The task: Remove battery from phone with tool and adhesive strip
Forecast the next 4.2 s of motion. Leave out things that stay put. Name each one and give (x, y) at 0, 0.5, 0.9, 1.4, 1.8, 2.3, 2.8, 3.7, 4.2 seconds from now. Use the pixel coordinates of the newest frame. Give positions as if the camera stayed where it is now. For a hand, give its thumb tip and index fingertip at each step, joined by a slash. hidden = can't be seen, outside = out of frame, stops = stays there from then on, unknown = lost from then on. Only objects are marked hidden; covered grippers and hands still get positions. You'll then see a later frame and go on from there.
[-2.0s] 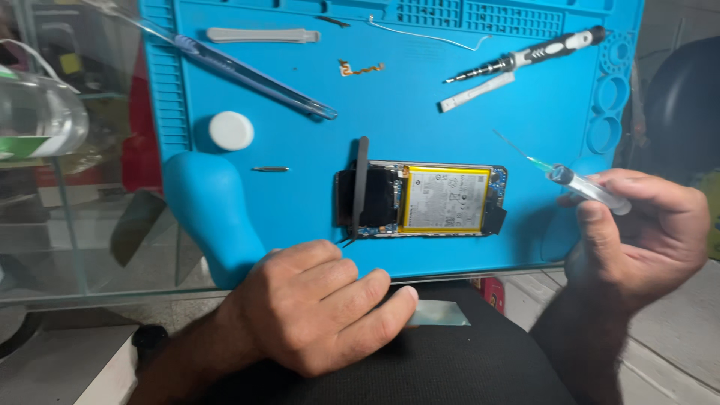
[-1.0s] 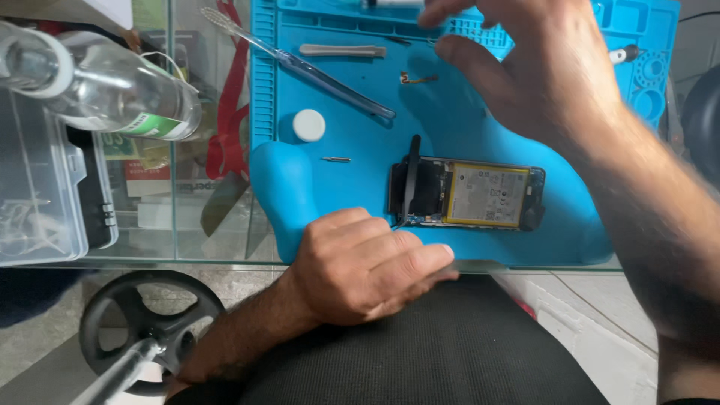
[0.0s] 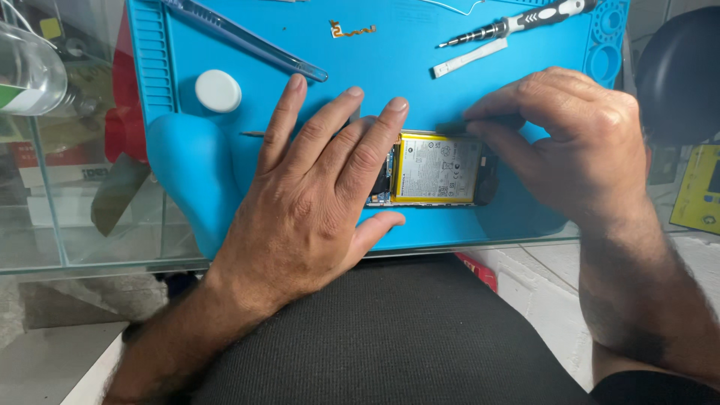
thin translucent plastic pry card: (461, 127) hidden hidden hidden hidden hidden hidden hidden (451, 208)
left hand: (406, 221)/(400, 107) (405, 211)/(397, 108) (402, 211)/(393, 107) (404, 213)/(392, 106) (401, 213)/(389, 104) (403, 214)/(387, 102) (401, 214)/(381, 102) (400, 217)/(386, 102) (401, 199)/(389, 108)
right hand: (472, 110)/(478, 115) (459, 112)/(468, 118) (456, 116)/(468, 122) (445, 124)/(459, 126) (446, 130)/(455, 125) (446, 126)/(455, 125) (449, 126)/(456, 127) (444, 124)/(460, 128) (465, 209)/(461, 202)

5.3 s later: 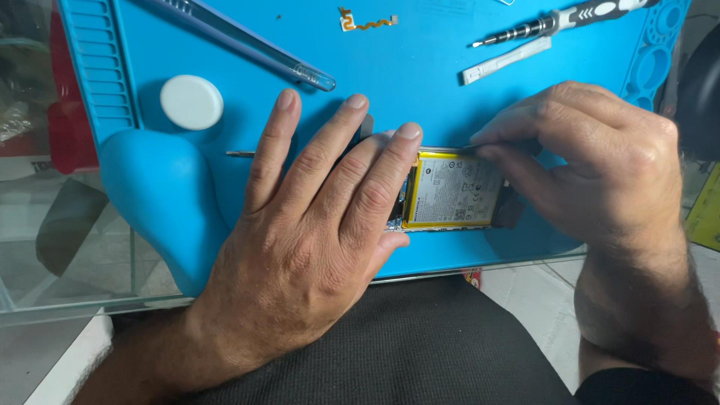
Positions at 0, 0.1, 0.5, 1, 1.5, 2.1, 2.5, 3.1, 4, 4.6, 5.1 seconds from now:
thin translucent plastic pry card: (470, 149) (470, 150) (457, 153) (445, 153) hidden hidden hidden hidden hidden hidden hidden
left hand: (415, 230)/(412, 135) (412, 233)/(411, 134) (405, 211)/(407, 132) (406, 213)/(409, 131) (399, 232)/(404, 128) (395, 231)/(382, 161) (400, 234)/(401, 137) (398, 231)/(401, 134) (397, 229)/(394, 157) (397, 225)/(385, 168) (398, 237)/(403, 159)
right hand: (484, 127)/(490, 141) (481, 129)/(488, 143) (466, 136)/(477, 149) (453, 146)/(465, 145) (445, 140)/(455, 140) (461, 139)/(470, 149) (478, 134)/(484, 140) (475, 139)/(488, 146) (458, 140)/(465, 142) (492, 137)/(496, 146) (481, 146)/(491, 153)

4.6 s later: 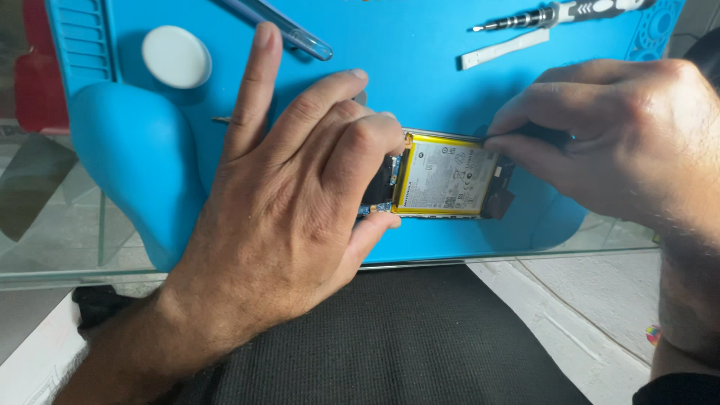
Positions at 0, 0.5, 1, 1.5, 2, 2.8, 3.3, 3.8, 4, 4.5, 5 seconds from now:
left hand: (393, 212)/(389, 147) (394, 224)/(407, 139) (391, 214)/(412, 134) (401, 226)/(422, 116) (394, 220)/(424, 107) (395, 225)/(425, 99) (395, 223)/(424, 97) (395, 226)/(425, 95) (396, 227)/(425, 91) (395, 224)/(426, 85) (390, 224)/(414, 90)
right hand: (492, 130)/(496, 138) (481, 138)/(491, 144) (475, 131)/(490, 133) (456, 125)/(465, 129) (448, 122)/(450, 126) (435, 120)/(441, 124) (428, 115)/(468, 132) (433, 105)/(479, 130) (433, 105)/(468, 129) (432, 98)/(486, 128) (423, 116)/(430, 125)

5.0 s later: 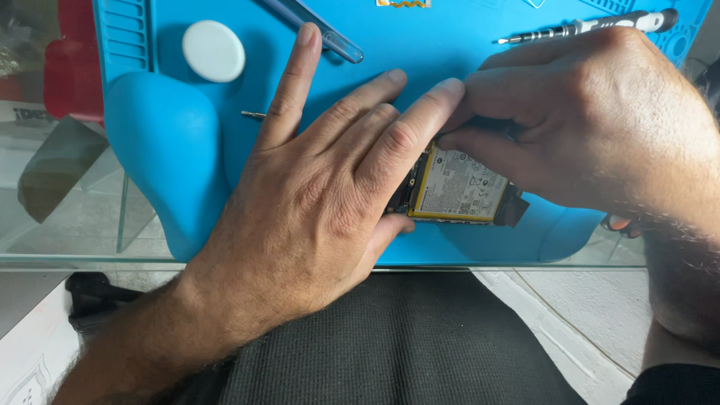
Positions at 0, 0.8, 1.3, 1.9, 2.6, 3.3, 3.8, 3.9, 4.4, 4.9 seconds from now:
opened phone with yellow-edged battery: (436, 180) (440, 180) (444, 180) (452, 181) (471, 192) (477, 200) (517, 209) (522, 207) (522, 189) (543, 179)
black curved tweezers: hidden hidden hidden hidden (572, 179) (572, 179) (572, 179) (572, 179) (572, 179) (711, 216)
left hand: (408, 223)/(450, 89) (404, 215)/(428, 128) (408, 225)/(427, 139) (413, 219)/(448, 123) (419, 189)/(415, 129) (478, 281)/(436, 187) (483, 261)/(546, 168) (469, 254)/(552, 168) (451, 228)/(568, 124) (526, 318)/(575, 184)
right hand: (448, 117)/(455, 127) (459, 128)/(466, 133) (466, 127)/(473, 136) (476, 138)/(491, 136) (508, 178)/(522, 191) (510, 203)/(518, 218) (562, 257)/(547, 232) (585, 251)/(588, 234) (523, 226)/(572, 216) (589, 199)/(595, 218)

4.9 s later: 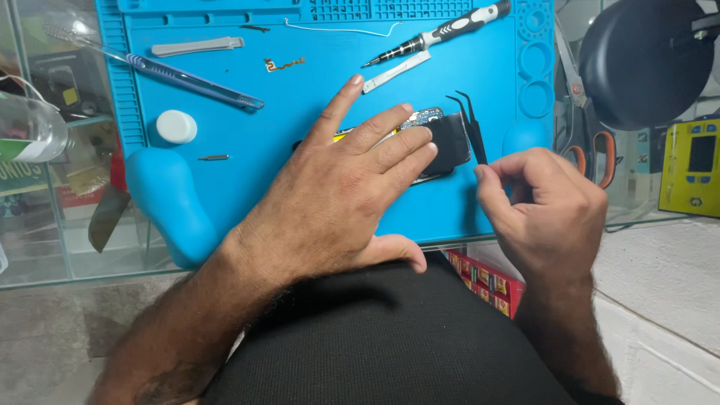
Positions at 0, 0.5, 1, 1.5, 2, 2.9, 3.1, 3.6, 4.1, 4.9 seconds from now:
opened phone with yellow-edged battery: (399, 152) (407, 152) (409, 157) (402, 157) (392, 159) (403, 158) (403, 158) (404, 155) (376, 156) (341, 156)
black curved tweezers: (474, 135) (544, 110) (541, 120) (472, 146) (457, 150) (490, 134) (465, 143) (434, 141) (439, 136) (439, 136)
left hand: (432, 269)/(428, 149) (431, 189)/(449, 87) (435, 204)/(456, 121) (420, 136)/(415, 63) (408, 132)/(408, 75) (435, 207)/(428, 146) (436, 218)/(428, 146) (437, 233)/(426, 152) (338, 239)/(314, 122) (326, 208)/(283, 117)
right hand: (483, 163)/(493, 176) (523, 148)/(525, 159) (527, 158)/(525, 164) (475, 175)/(495, 187) (458, 171)/(478, 195) (511, 162)/(549, 169) (493, 168)/(523, 176) (454, 160)/(469, 180) (442, 196)/(460, 178) (362, 186)/(369, 185)

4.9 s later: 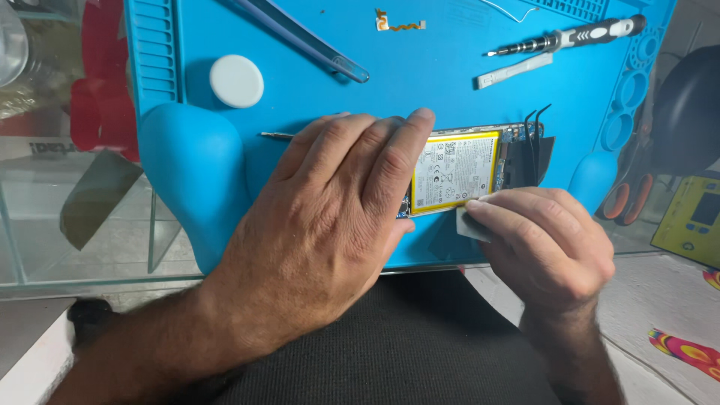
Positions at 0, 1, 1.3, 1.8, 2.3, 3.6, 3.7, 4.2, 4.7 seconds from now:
opened phone with yellow-edged battery: (452, 171) (452, 159) (454, 159) (453, 158) (454, 159) (448, 157) stops
thin translucent plastic pry card: (470, 224) (457, 234) (452, 236) (448, 234) (445, 238) (424, 247) (424, 247) (426, 248) (430, 250)
left hand: (411, 225)/(425, 118) (419, 181)/(424, 126) (421, 183)/(424, 126) (416, 179)/(425, 124) (421, 187)/(423, 125) (408, 174)/(419, 120) (405, 174)/(417, 120) (415, 182)/(420, 119) (419, 181)/(422, 120)
right hand: (469, 211)/(471, 209) (461, 215)/(460, 212) (460, 212)/(461, 213) (458, 211)/(455, 214) (455, 210)/(452, 215) (435, 224)/(422, 220) (436, 222)/(421, 221) (423, 221)/(425, 218) (427, 215)/(435, 226)

